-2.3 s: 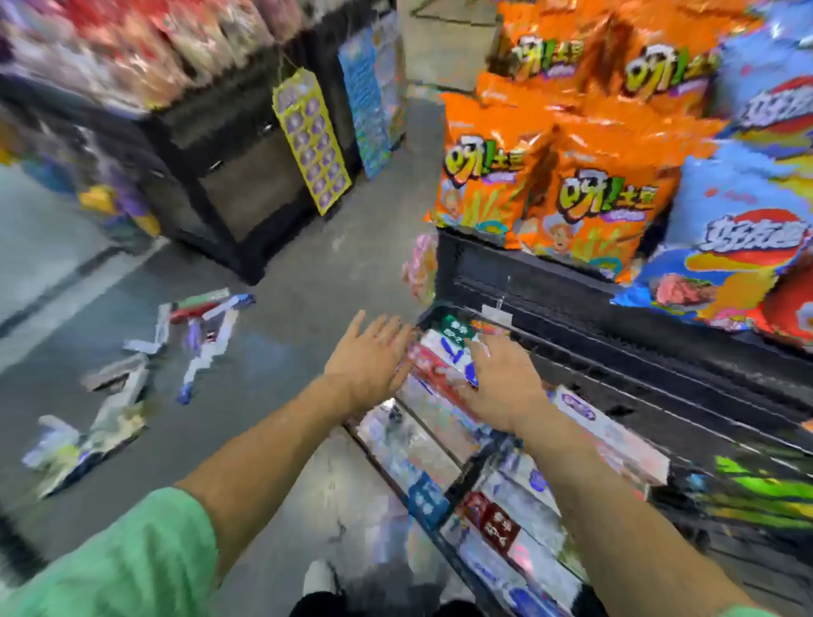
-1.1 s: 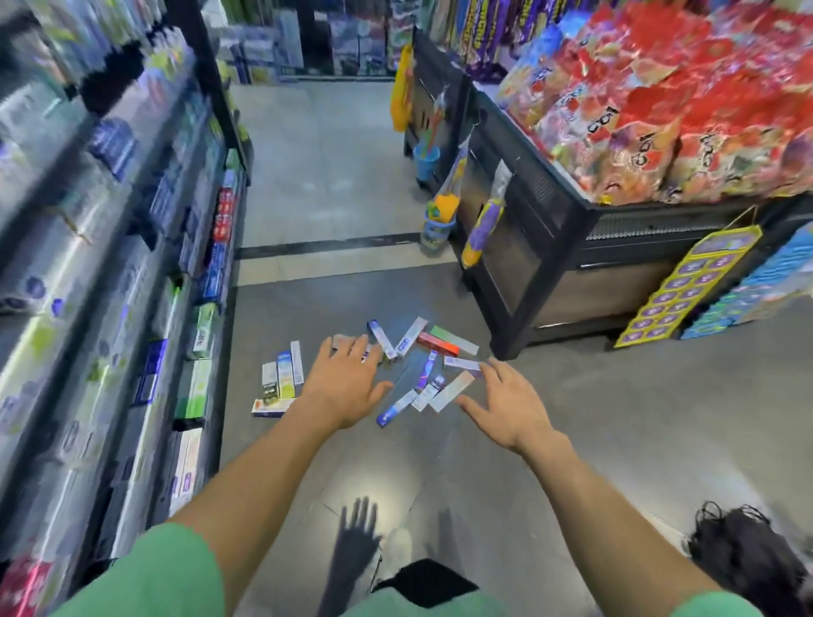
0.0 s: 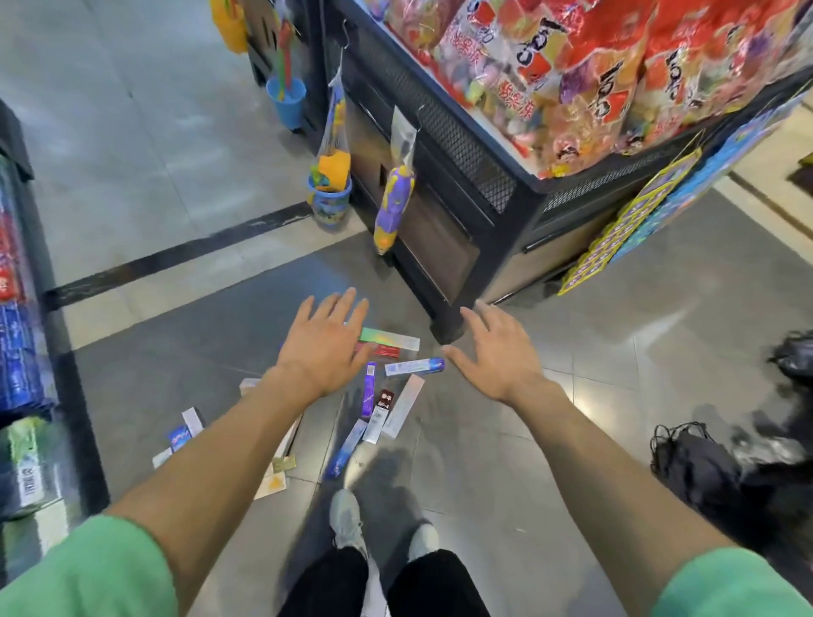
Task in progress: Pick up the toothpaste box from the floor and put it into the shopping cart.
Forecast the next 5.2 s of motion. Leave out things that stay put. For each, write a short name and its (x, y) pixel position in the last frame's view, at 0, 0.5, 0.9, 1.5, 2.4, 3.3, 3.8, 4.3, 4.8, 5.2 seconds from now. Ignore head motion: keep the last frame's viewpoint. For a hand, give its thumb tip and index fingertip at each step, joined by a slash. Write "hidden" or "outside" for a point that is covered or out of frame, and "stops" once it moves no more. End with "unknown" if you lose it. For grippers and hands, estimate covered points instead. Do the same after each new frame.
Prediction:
pink iridescent toothpaste box: (404, 406) (404, 406) (404, 406) (404, 406) (411, 417) (426, 427) (436, 411) (496, 361) outside outside
red and white SP-4 toothpaste box: (377, 416) (377, 416) (377, 416) (377, 416) (377, 416) (387, 424) (406, 407) (460, 352) (762, 196) outside
left hand: (371, 339)/(359, 296) (387, 372)/(378, 347) (384, 399)/(375, 379) (379, 417)/(370, 398) (386, 419)/(378, 404) (396, 422)/(385, 419) (414, 402)/(406, 392) (476, 348)/(459, 319) outside/(777, 98) outside
right hand: (444, 343)/(466, 305) (422, 372)/(432, 345) (416, 404)/(427, 383) (404, 415)/(415, 402) (406, 416)/(416, 413) (416, 426)/(428, 414) (425, 411)/(439, 396) (481, 364)/(498, 340) (800, 238)/outside outside

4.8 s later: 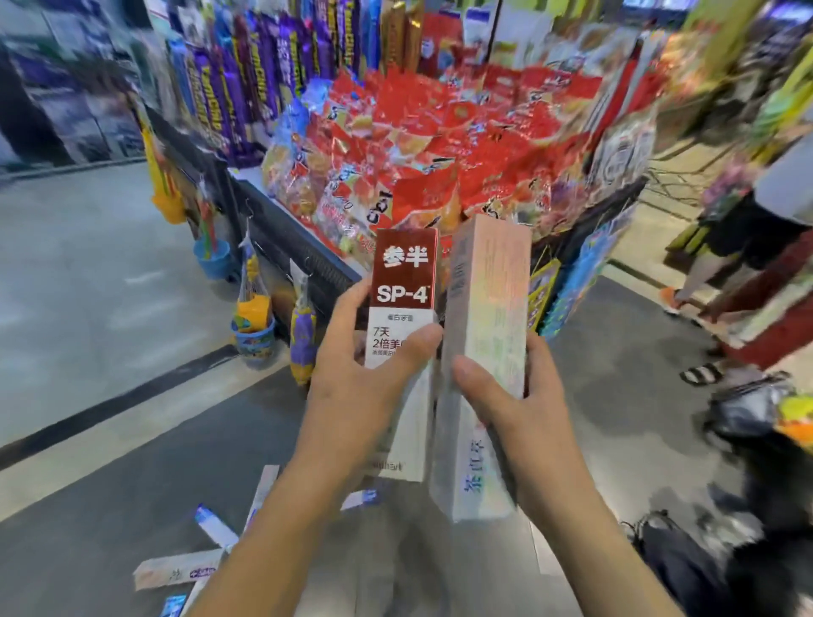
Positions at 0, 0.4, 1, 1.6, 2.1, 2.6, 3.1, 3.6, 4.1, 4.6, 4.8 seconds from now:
pink iridescent toothpaste box: (485, 364) (642, 498) hidden hidden hidden hidden hidden hidden hidden hidden hidden
red and white SP-4 toothpaste box: (401, 350) (507, 432) hidden hidden hidden hidden hidden hidden hidden hidden hidden
left hand: (437, 333)/(397, 278) (574, 400)/(526, 298) unknown
right hand: (455, 375)/(484, 322) (568, 460)/(636, 400) unknown

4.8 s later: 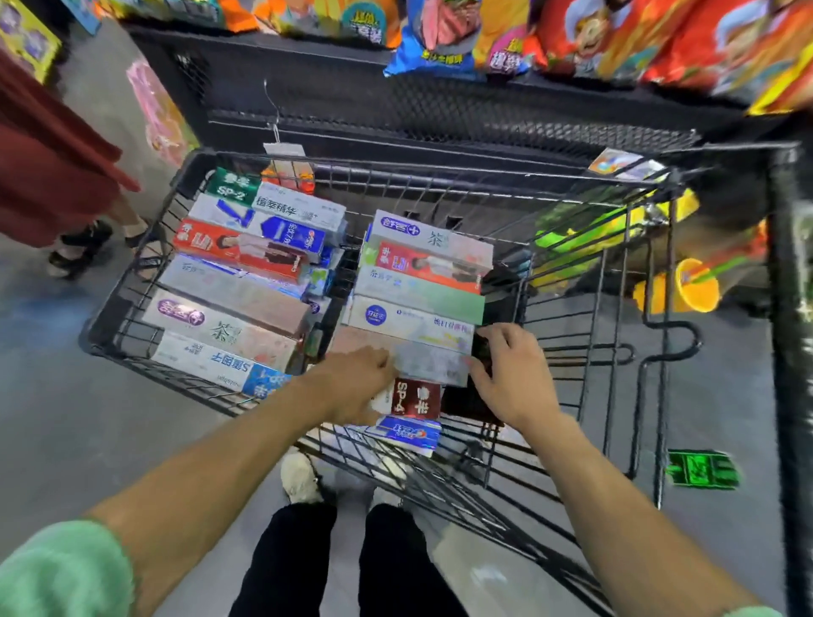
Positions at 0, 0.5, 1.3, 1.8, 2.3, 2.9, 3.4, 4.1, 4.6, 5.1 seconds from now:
red and white SP-4 toothpaste box: (391, 397) (410, 394) hidden hidden hidden hidden hidden hidden hidden hidden
left hand: (380, 414)/(395, 364) (370, 405)/(398, 370) outside outside outside outside outside outside outside outside
right hand: (472, 358)/(485, 332) (472, 375)/(479, 343) (124, 346)/(136, 292) outside outside outside outside outside outside outside

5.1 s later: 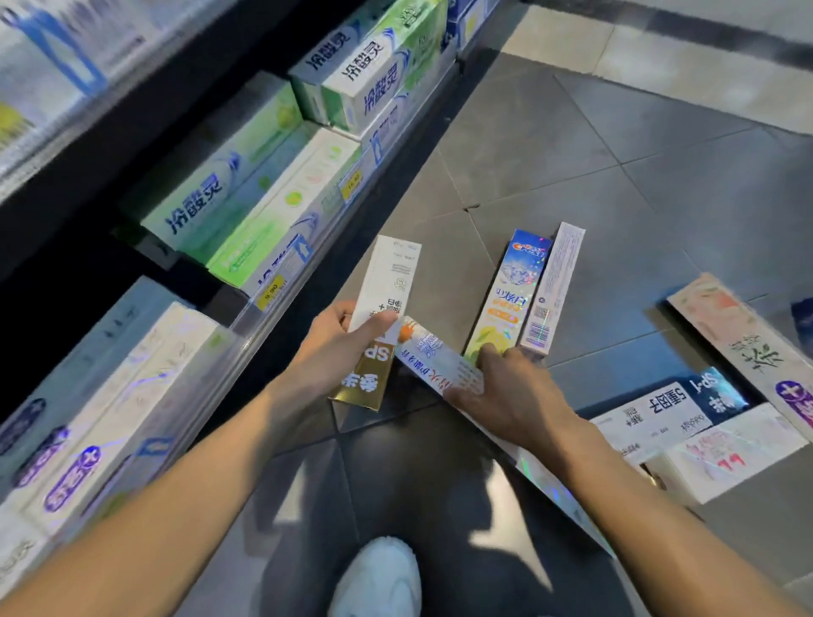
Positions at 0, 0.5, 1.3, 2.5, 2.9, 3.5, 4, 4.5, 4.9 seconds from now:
gold and white SP-3 toothpaste box: (377, 321) (373, 345) hidden hidden hidden hidden hidden hidden hidden
left hand: (393, 309)/(375, 313) (388, 334)/(366, 335) unknown

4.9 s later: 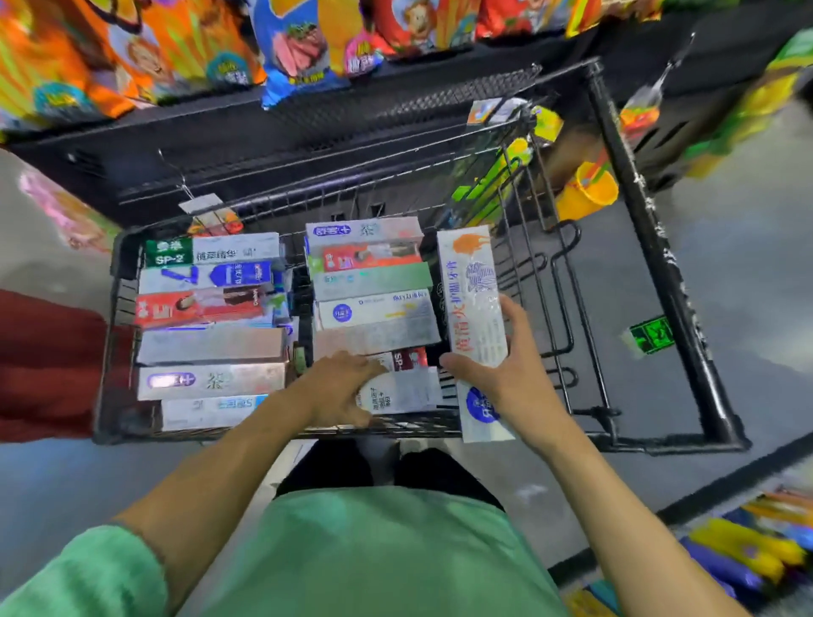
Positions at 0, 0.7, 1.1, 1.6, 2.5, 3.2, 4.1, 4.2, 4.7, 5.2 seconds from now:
white toothpaste box with orange lettering and blue round logo: (475, 331) (447, 341) (441, 340) (435, 352) (404, 340) (344, 284) (168, 329) (153, 335) (48, 405) hidden
left hand: (368, 415)/(384, 363) (371, 406)/(385, 382) (345, 388)/(330, 387) (341, 389)/(338, 388) (340, 393)/(333, 375) (258, 318)/(238, 297) (135, 410)/(93, 399) (120, 417)/(75, 409) outside outside
right hand: (444, 361)/(481, 297) (423, 370)/(453, 308) (417, 371)/(449, 310) (413, 380)/(444, 321) (383, 373)/(420, 325) (361, 316)/(364, 278) (205, 344)/(195, 309) (192, 348)/(183, 316) outside outside

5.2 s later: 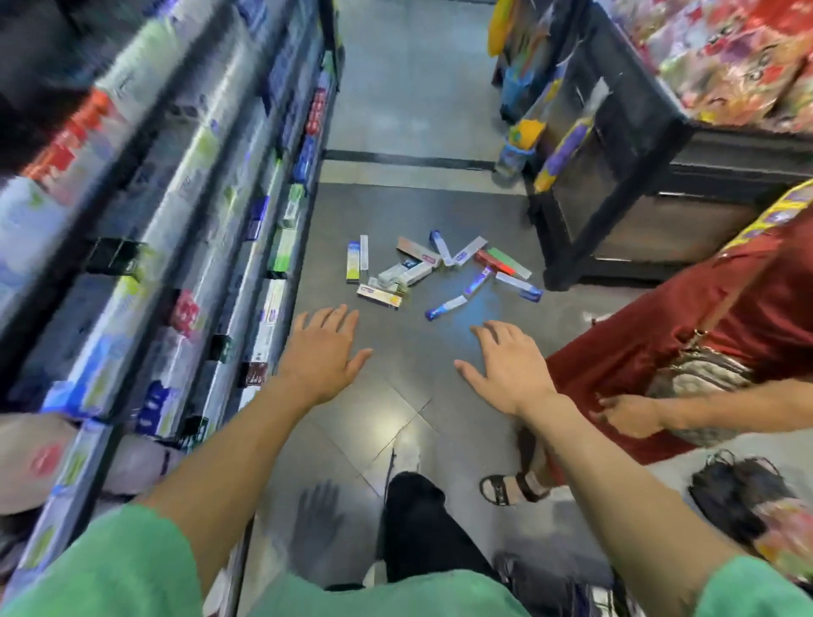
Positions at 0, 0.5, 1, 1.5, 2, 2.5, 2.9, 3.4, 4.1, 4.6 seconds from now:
blue and green Crest toothpaste box: (353, 262) (353, 262) (353, 262) (353, 262) (353, 262) (354, 262) (349, 262) (337, 263) (343, 222) (346, 115)
dark blue and white Crest toothpaste box: (365, 253) (365, 253) (365, 253) (365, 253) (365, 253) (365, 253) (365, 253) (365, 253) (369, 223) (375, 113)
left hand: (369, 347)/(351, 311) (355, 230)/(338, 213) (358, 178)/(346, 169) (344, 232)/(337, 226) (350, 264)/(342, 259) (361, 267)/(349, 268) (354, 268)/(344, 268) (345, 267)/(338, 266) (352, 224)/(343, 228) (356, 116)/(348, 122)
right hand: (457, 359)/(475, 325) (425, 225)/(435, 206) (409, 174)/(418, 164) (378, 220)/(385, 213) (369, 256)/(376, 249) (372, 256)/(378, 249) (367, 256)/(375, 251) (360, 260)/(369, 258) (364, 226)/(366, 228) (366, 116)/(371, 122)

